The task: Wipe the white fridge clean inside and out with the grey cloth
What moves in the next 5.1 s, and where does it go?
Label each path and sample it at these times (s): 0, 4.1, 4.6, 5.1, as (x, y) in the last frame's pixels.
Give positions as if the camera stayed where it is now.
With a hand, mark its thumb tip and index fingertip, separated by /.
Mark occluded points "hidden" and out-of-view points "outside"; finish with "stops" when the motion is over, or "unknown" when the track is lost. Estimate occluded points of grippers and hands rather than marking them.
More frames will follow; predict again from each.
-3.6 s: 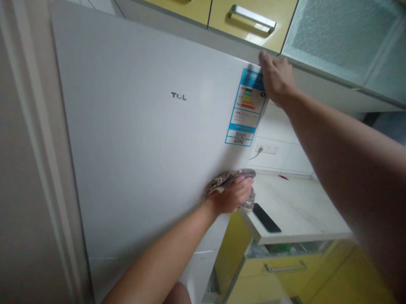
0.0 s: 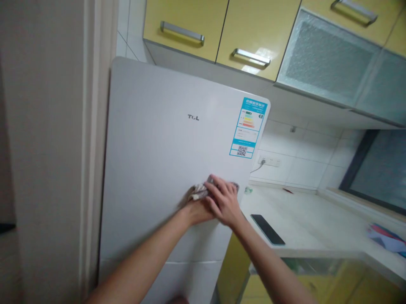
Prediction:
grey patterned cloth: (211, 191) outside outside outside
left hand: (217, 207)/(224, 201) outside/(244, 284) outside/(236, 280) outside/(239, 264)
right hand: (210, 197)/(206, 182) outside outside outside/(239, 298)

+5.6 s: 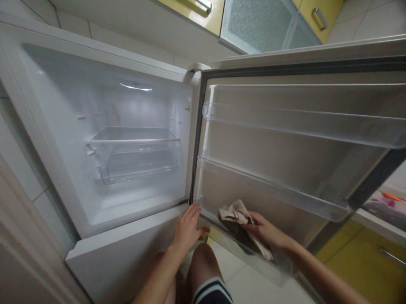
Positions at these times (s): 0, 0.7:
grey patterned cloth: (209, 226) (200, 223)
left hand: (203, 227)/(202, 209) (189, 227)/(199, 203)

